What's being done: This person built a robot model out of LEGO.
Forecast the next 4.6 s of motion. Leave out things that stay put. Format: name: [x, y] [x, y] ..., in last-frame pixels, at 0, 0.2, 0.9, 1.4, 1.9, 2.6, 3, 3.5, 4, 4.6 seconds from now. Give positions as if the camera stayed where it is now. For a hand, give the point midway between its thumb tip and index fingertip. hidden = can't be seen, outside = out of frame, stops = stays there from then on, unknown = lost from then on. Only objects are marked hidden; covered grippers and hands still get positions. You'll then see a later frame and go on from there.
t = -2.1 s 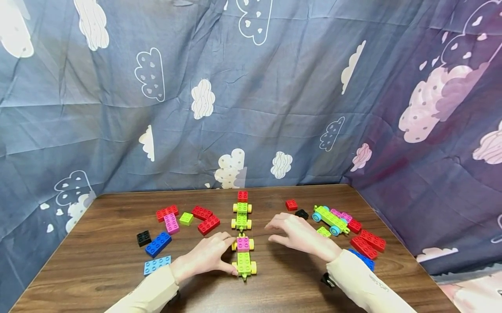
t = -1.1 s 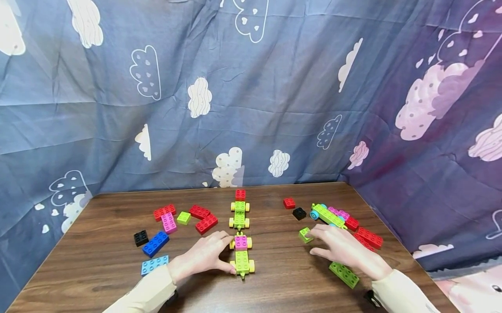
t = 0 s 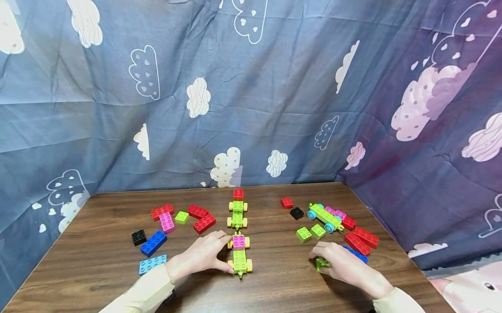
long lime green brick: [325, 264] [320, 265] [308, 263] [300, 262] [287, 260] [284, 259] [282, 259] [275, 255] [261, 240] [248, 238]
right hand: [322, 266] [317, 264] [308, 263] [301, 263] [290, 258] [292, 258] [289, 259] [282, 255] [269, 240] [256, 238]

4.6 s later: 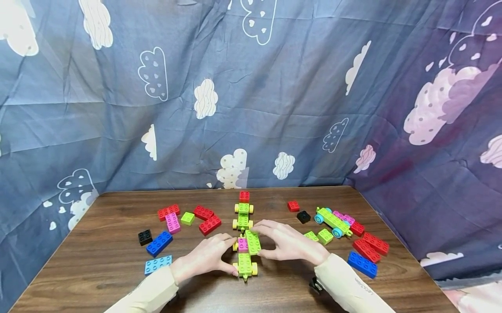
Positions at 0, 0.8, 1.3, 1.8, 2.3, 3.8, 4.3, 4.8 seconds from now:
right hand: [262, 241] [256, 242] [254, 242] [253, 242] [252, 243] [252, 243] [255, 242] [277, 214]

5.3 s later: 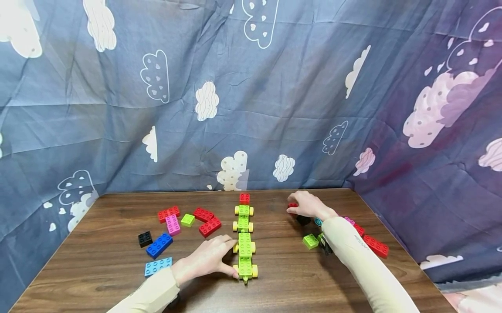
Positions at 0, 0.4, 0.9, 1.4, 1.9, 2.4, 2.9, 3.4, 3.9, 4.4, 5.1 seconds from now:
small red square brick: [293, 207] [289, 209] [284, 215] [283, 220] [279, 223] [268, 222] [257, 224] [248, 230] [245, 233] stops
right hand: [295, 206] [294, 213] [293, 217] [292, 221] [288, 222] [277, 223] [264, 225] [256, 232] [252, 234] stops

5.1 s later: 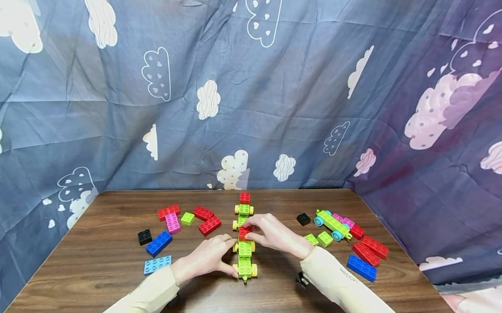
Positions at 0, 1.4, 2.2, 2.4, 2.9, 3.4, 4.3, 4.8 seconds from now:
left hand: [246, 258] [246, 258] [248, 247] stops

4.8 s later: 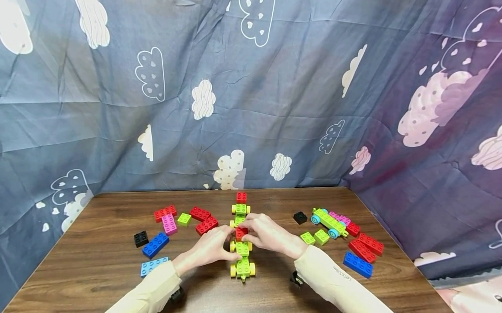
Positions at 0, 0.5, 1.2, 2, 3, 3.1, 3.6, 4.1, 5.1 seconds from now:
lime green car base with yellow wheels: [242, 261] [243, 261] [243, 262] [243, 262] [243, 262] [244, 262] [248, 261] [253, 259] [259, 251]
long lime green brick: [242, 246] [242, 246] [242, 246] [242, 247] [243, 247] [244, 247] [248, 246] [254, 245] [260, 236]
small red square brick: [242, 234] [242, 234] [241, 235] [242, 235] [242, 235] [243, 235] [249, 234] [254, 233] [261, 225]
left hand: [247, 247] [246, 247] [246, 247] [246, 248] [246, 244] [248, 245] [252, 242] [258, 239] [267, 233]
right hand: [247, 233] [247, 233] [251, 234] [252, 234] [254, 235] [256, 235] [261, 234] [270, 235] [307, 239]

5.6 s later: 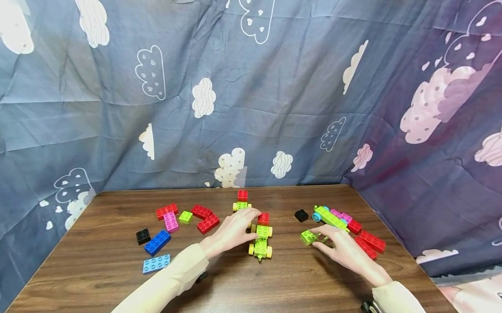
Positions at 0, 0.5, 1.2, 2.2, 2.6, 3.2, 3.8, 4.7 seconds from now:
lime green car base with yellow wheels: [261, 243] [265, 238] [266, 233] [268, 225] [268, 222] stops
long lime green brick: [263, 229] [266, 225] [267, 219] [269, 212] [269, 209] stops
small red square brick: [264, 218] [267, 214] [268, 210] [270, 203] [270, 200] stops
long red brick: [373, 241] [373, 241] [373, 241] [371, 240] [372, 241] [372, 241] [370, 236] [358, 230]
left hand: [269, 226] [272, 221] [273, 216] [274, 209] [275, 207] [278, 203] [269, 217] [228, 237]
right hand: [320, 238] [335, 235] [366, 230] [381, 241] [384, 242] [383, 243] [383, 239] [368, 232]

